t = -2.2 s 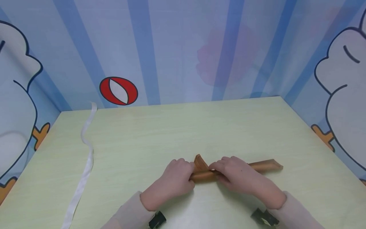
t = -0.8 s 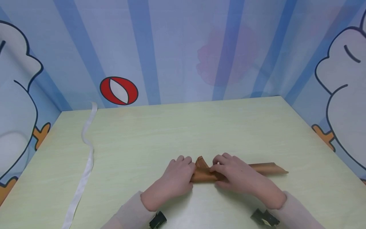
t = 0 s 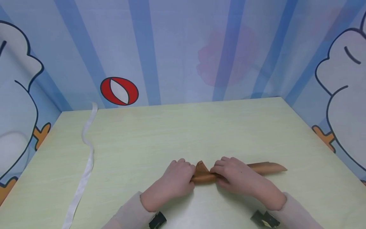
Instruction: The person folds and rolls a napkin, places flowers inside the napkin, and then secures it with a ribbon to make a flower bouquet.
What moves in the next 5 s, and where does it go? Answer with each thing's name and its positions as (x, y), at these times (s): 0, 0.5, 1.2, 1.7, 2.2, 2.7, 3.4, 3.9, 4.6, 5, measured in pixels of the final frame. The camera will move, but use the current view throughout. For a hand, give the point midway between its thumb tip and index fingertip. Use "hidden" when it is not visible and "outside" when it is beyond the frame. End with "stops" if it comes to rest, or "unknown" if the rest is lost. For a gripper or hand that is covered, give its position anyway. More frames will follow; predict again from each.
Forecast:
left hand: (189, 176) (189, 175) (190, 174) (190, 177) (190, 175) (190, 174) (189, 173) (190, 169) stops
right hand: (213, 171) (212, 171) (211, 171) (210, 173) (210, 173) (209, 170) (209, 168) (209, 166) stops

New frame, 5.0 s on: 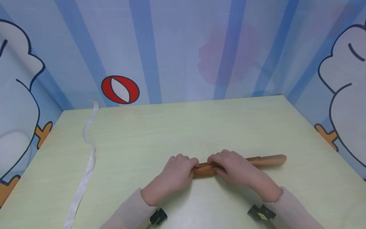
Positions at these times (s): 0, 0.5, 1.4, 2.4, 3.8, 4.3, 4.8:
brown satin napkin: (209, 170) (208, 170) (209, 166) (203, 166) (198, 172) stops
left hand: (193, 165) (194, 167) (191, 169) (197, 178) (200, 188) (192, 183) (132, 155)
right hand: (209, 163) (209, 162) (212, 160) (202, 158) (195, 166) stops

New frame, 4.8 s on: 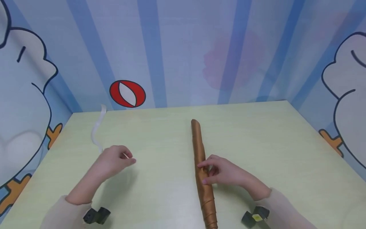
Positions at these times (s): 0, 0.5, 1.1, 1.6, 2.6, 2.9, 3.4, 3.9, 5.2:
white ribbon: (100, 149) (100, 149) (100, 162) (102, 161) (137, 155) (155, 160) (183, 169) (196, 180) (201, 162)
left hand: (138, 157) (98, 153) (104, 156) (108, 157) (143, 150) (158, 156) (182, 167) (192, 177) (182, 164)
right hand: (199, 170) (198, 169) (199, 169) (199, 170) (200, 163) (199, 160) (194, 163) (191, 169) (216, 156)

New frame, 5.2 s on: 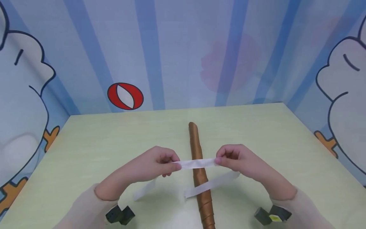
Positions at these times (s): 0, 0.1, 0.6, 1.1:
white ribbon: (198, 163) (198, 159) (197, 132) (194, 119)
left hand: (180, 165) (179, 161) (173, 134) (174, 120)
right hand: (213, 158) (216, 153) (218, 130) (210, 118)

